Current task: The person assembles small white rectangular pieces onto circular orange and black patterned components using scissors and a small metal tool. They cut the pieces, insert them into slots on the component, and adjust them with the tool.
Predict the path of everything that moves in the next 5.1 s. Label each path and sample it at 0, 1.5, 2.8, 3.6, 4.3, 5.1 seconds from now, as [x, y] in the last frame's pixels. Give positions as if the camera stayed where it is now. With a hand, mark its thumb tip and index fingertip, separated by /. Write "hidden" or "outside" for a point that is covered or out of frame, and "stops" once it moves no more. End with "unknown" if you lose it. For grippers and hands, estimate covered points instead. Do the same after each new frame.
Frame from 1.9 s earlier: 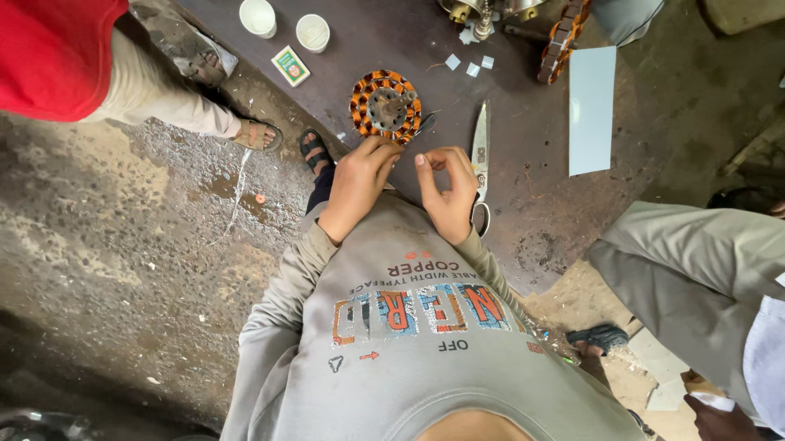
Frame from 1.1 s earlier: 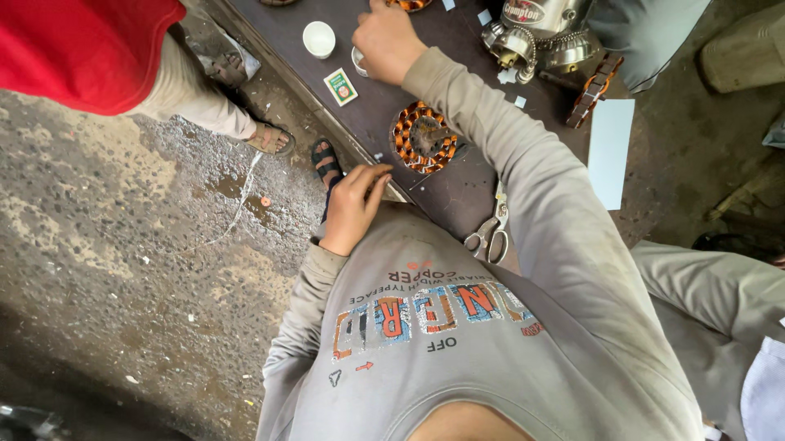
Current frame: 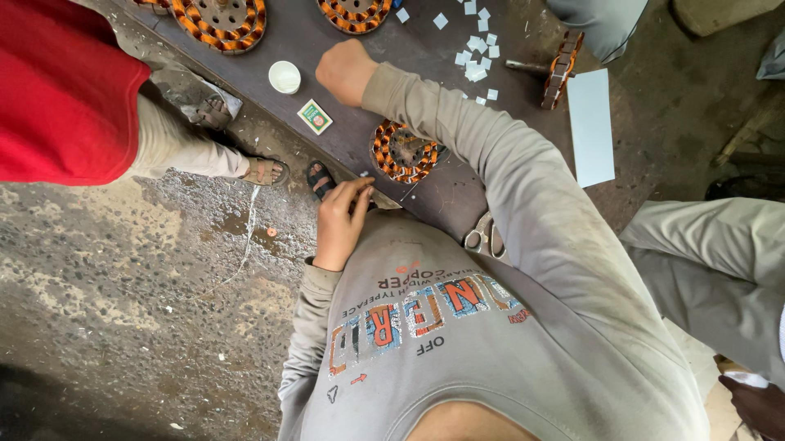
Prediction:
thin white insulating sleeve: hidden hidden [461, 169] [412, 142] [443, 135] [451, 126]
left hand: [370, 192]/[370, 181] [373, 192]/[372, 180] [393, 173]/[393, 164] [362, 156]/[360, 151] [421, 145]/[422, 140] [425, 137]/[425, 129]
right hand: [343, 84]/[341, 81] [343, 80]/[336, 70] [459, 176]/[465, 170] [412, 147]/[416, 144] [442, 138]/[446, 136] [451, 131]/[456, 127]

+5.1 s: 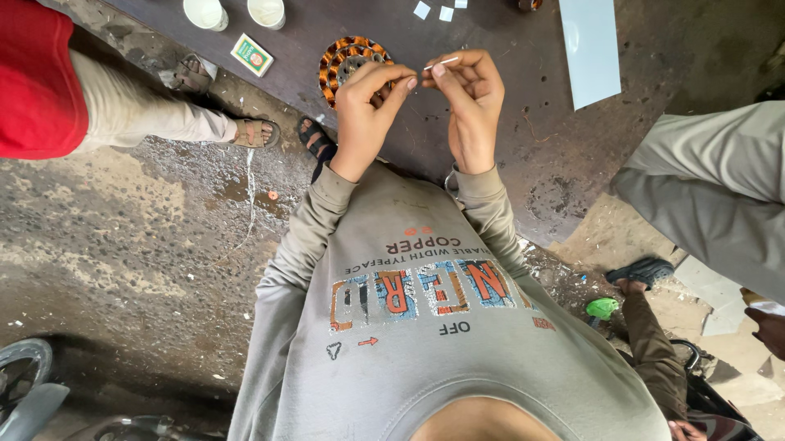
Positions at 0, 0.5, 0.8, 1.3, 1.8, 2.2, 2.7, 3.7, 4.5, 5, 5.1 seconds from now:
thin white insulating sleeve: [442, 64] [437, 68] [432, 69] [425, 73] [416, 81] [409, 80] [409, 88] [385, 109] stops
left hand: [412, 81]/[411, 71] [412, 81]/[410, 71] [411, 81]/[408, 72] [405, 92]/[402, 85] [405, 90]/[409, 70] [397, 90]/[401, 80] [389, 90]/[388, 81] [373, 132]/[368, 104] [275, 99]/[270, 93] [283, 16]/[283, 10] [283, 14]/[283, 10]
right hand: [442, 69]/[447, 64] [435, 74]/[443, 67] [430, 76]/[437, 69] [426, 79]/[432, 74] [411, 88]/[417, 83] [418, 73]/[422, 72] [421, 70]/[424, 75] [435, 86]/[441, 87] [394, 102]/[395, 97] [404, 124]/[406, 120] [408, 125]/[409, 120]

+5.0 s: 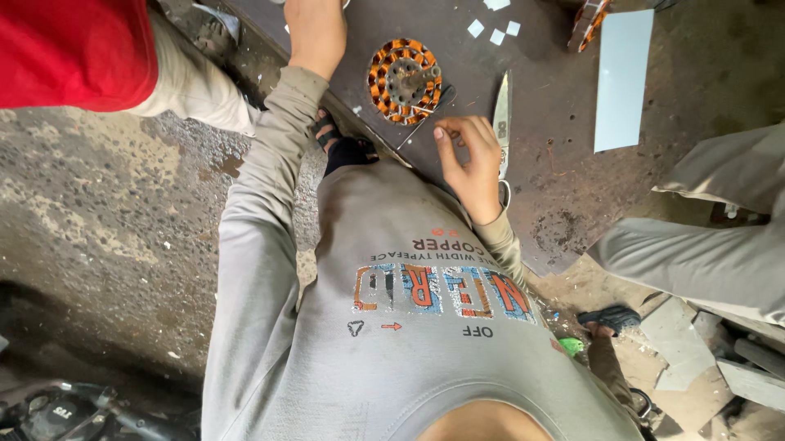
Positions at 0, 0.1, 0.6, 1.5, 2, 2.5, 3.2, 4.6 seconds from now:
thin white insulating sleeve: hidden hidden hidden [415, 144] [446, 127] [447, 126] [437, 136] [461, 122]
left hand: [337, 6]/[338, 1] [337, 4]/outside outside [411, 146]/[400, 128] [355, 99]/[354, 88] [404, 129]/[405, 119] [426, 143]/[428, 133] [431, 121]/[433, 117]
right hand: [439, 131]/[442, 127] [442, 133]/[444, 129] [436, 137]/[440, 133] [422, 151]/[420, 137] [457, 125]/[459, 123] [457, 121]/[458, 116] [436, 137]/[448, 128] [464, 123]/[476, 121]

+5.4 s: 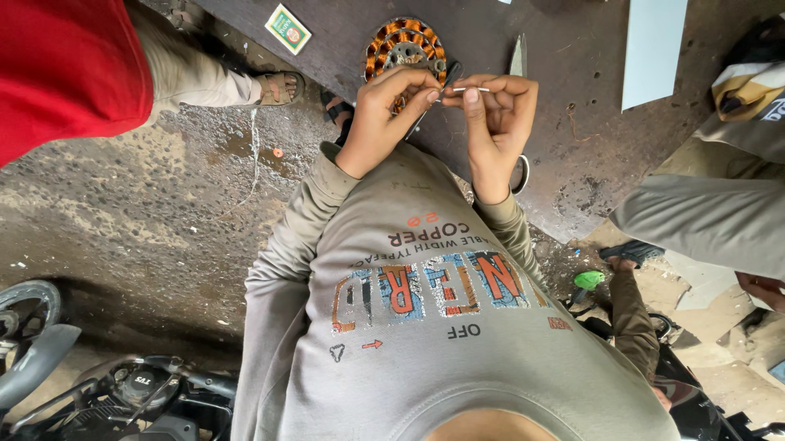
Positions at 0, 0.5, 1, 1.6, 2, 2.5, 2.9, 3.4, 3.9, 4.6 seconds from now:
thin white insulating sleeve: [471, 89] [472, 88] [467, 85] [465, 87] [451, 88] [446, 89] [439, 90] [433, 95] hidden hidden
left hand: [434, 95]/[432, 84] [433, 95]/[432, 85] [433, 94]/[432, 84] [432, 94]/[431, 83] [430, 89]/[429, 79] [428, 96]/[429, 90] [427, 101]/[431, 77] [424, 100]/[425, 86] [425, 108]/[423, 92] [417, 99]/[416, 89]
right hand: [470, 92]/[488, 85] [472, 90]/[488, 85] [467, 88]/[483, 80] [465, 88]/[481, 81] [450, 92]/[464, 85] [441, 93]/[455, 87] [437, 93]/[450, 89] [434, 95]/[444, 90] [447, 91]/[455, 95] [427, 110]/[432, 90]

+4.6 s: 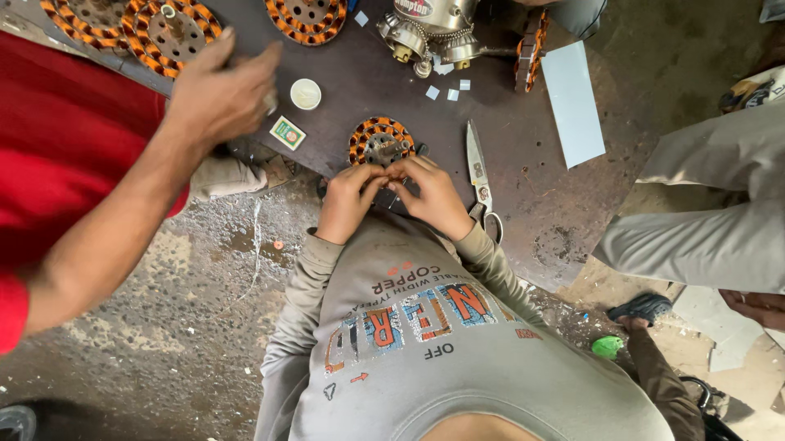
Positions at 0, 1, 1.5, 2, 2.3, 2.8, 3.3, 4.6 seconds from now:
round stator with orange copper coils: [381, 149] [381, 149] [381, 149] [383, 149] [385, 149] [386, 146] [385, 147] [364, 146]
thin white insulating sleeve: hidden [380, 173] [377, 172] [379, 178] [376, 175] [374, 177] [377, 178] [361, 169]
left hand: [382, 179]/[380, 173] [376, 207]/[376, 199] [363, 193]/[348, 170] [375, 183]/[370, 165] [372, 183]/[369, 167] [371, 182]/[370, 170] [369, 181]/[369, 170] [357, 173]/[351, 164]
right hand: [390, 187]/[392, 171] [392, 177]/[396, 172] [393, 176]/[398, 172] [394, 178]/[393, 170] [396, 180]/[395, 168] [389, 180]/[386, 172] [392, 183]/[397, 173] [375, 164]/[375, 158]

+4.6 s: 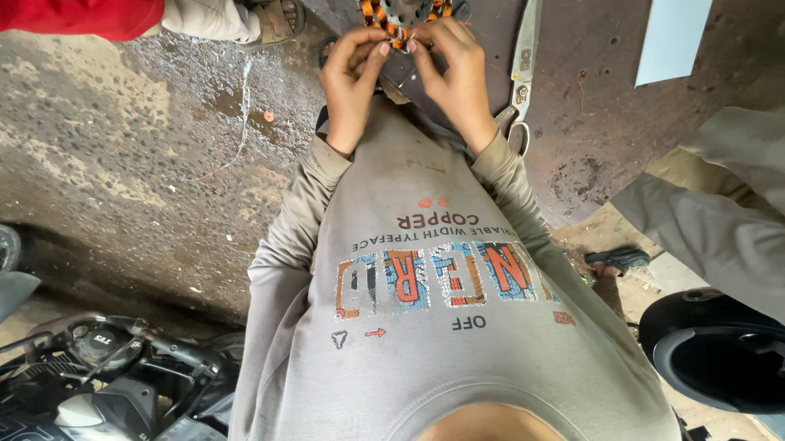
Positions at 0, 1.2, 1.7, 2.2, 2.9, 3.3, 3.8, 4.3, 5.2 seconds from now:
round stator with orange copper coils: [405, 10] [402, 13] [402, 13] [403, 16] [403, 20] [407, 18] [409, 23] [402, 27] [390, 28]
left hand: [385, 48]/[379, 32] [387, 54]/[377, 31] [387, 54]/[376, 30] [389, 54]/[378, 30] [391, 57]/[380, 32] [390, 56]/[384, 32] [381, 55]/[368, 23] [372, 54]/[358, 24] [388, 59]/[350, 23]
right hand: [415, 42]/[418, 33] [416, 51]/[414, 40] [416, 50]/[415, 40] [415, 54]/[415, 43] [417, 50]/[421, 43] [458, 28]/[442, 40] [440, 68]/[458, 72] [467, 14]/[454, 43] [426, 6]/[408, 25]

